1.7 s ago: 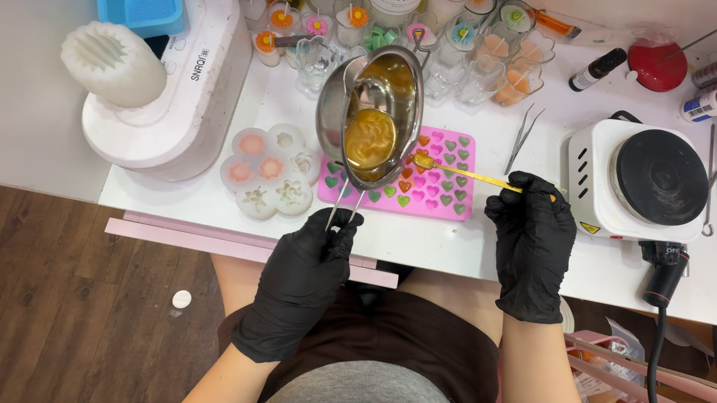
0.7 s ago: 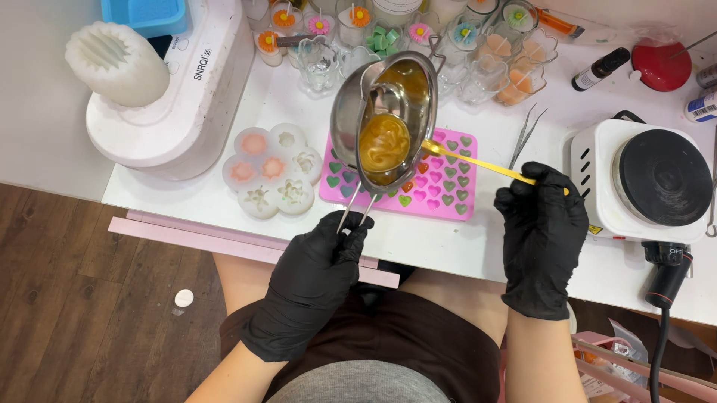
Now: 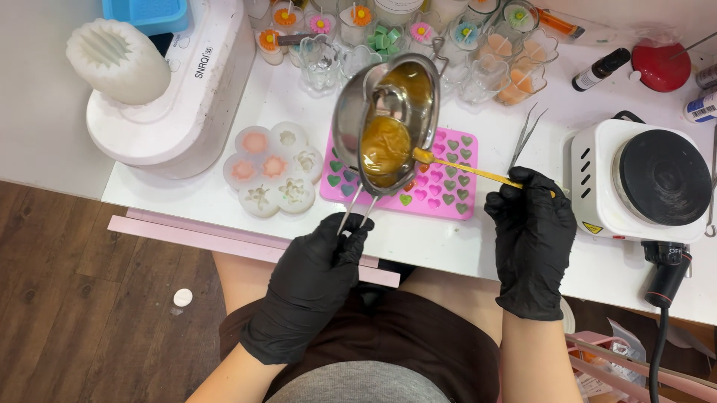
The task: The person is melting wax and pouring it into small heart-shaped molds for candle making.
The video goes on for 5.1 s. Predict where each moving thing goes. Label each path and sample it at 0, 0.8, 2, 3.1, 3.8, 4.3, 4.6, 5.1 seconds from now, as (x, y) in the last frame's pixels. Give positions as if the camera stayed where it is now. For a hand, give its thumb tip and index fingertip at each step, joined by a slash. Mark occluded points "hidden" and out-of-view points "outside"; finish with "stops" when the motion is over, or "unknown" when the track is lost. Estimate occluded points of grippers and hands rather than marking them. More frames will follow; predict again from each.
stainless steel melting pot: (387, 123) (377, 119) (375, 112) (405, 123) (384, 114) (390, 116) (401, 119) (392, 116)
long gold spoon: (483, 174) (490, 176) (490, 189) (463, 159) (486, 190) (492, 178) (469, 159) (483, 172)
left hand: (358, 246)/(365, 226) (352, 242)/(359, 224) (347, 240)/(357, 216) (365, 239)/(372, 220) (351, 239)/(361, 212) (355, 237)/(364, 212) (363, 237)/(368, 217) (357, 234)/(363, 213)
right hand: (537, 182)/(522, 176) (543, 188)/(528, 179) (545, 195)/(529, 189) (514, 166)/(498, 160) (542, 198)/(529, 192) (547, 187)/(536, 180) (518, 166)/(506, 158) (535, 180)/(520, 173)

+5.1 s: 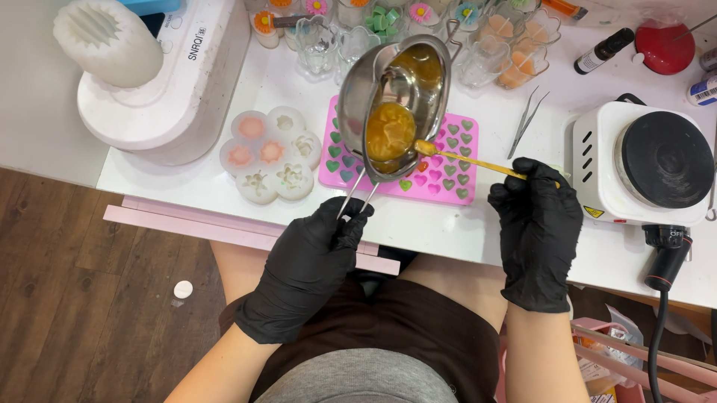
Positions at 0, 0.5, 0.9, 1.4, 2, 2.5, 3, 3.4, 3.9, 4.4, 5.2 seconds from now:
stainless steel melting pot: (394, 107) (386, 102) (386, 100) (408, 115) (403, 112) (397, 111) (398, 112) (406, 115) (398, 113) (386, 110) (398, 116)
long gold spoon: (487, 166) (494, 182) (492, 182) (473, 159) (491, 183) (493, 200) (498, 179) (472, 156) (492, 173) (491, 194) (481, 158)
left hand: (357, 230)/(364, 208) (352, 231)/(364, 207) (344, 239)/(361, 204) (365, 233)/(369, 215) (362, 233)/(367, 212) (360, 230)/(366, 212) (359, 231)/(364, 212) (363, 237)/(366, 216) (359, 231)/(362, 213) (351, 230)/(357, 213) (358, 234)/(363, 216)
right hand: (541, 174)/(526, 167) (547, 190)/(537, 183) (546, 191)/(536, 182) (522, 165)/(505, 157) (550, 193)/(536, 185) (548, 212)/(537, 204) (556, 190)/(544, 181) (519, 161)/(503, 154) (549, 182)/(533, 175) (547, 204)/(533, 196) (530, 173)/(523, 161)

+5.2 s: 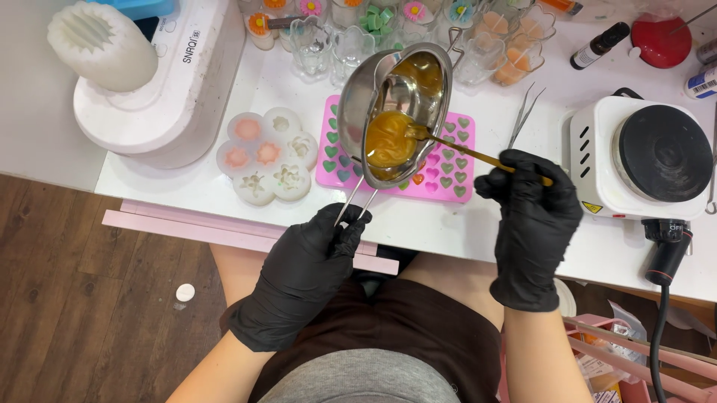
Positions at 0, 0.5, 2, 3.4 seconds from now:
stainless steel melting pot: (395, 114) (401, 117) (404, 115) (379, 98)
long gold spoon: (479, 156) (479, 162) (481, 150) (501, 189)
right hand: (529, 170)/(523, 158) (536, 169)/(518, 163) (534, 160)/(520, 152) (554, 201)/(543, 192)

